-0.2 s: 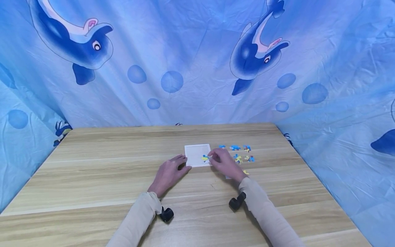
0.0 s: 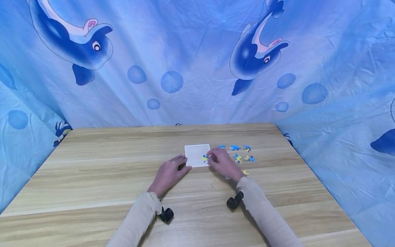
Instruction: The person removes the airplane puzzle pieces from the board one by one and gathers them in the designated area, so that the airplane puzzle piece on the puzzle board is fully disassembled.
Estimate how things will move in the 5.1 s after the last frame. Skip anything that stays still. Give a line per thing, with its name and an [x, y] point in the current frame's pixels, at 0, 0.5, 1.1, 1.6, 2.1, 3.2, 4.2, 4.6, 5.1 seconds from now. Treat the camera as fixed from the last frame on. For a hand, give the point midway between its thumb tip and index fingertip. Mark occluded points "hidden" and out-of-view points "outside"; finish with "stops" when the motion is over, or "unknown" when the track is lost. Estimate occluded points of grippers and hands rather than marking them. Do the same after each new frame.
yellow, blue and white puzzle piece: [206, 159] [205, 159] [204, 159] [205, 159] [204, 158] [207, 158] [222, 160] [226, 160] [232, 162]
right hand: [204, 160] [201, 160] [201, 159] [200, 160] [200, 158] [204, 157] [219, 158] [225, 159] [231, 160]

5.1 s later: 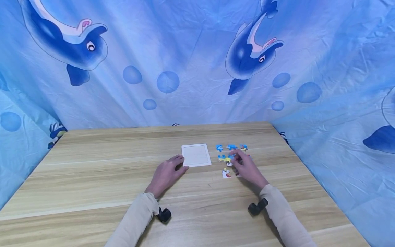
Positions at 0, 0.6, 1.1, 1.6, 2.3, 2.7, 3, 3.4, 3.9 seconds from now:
yellow, blue and white puzzle piece: [229, 161] [235, 163] [242, 164] [247, 166] [251, 170] [252, 170] [252, 170] [251, 172] hidden
right hand: [227, 160] [235, 161] [242, 162] [246, 163] [250, 167] [251, 169] stops

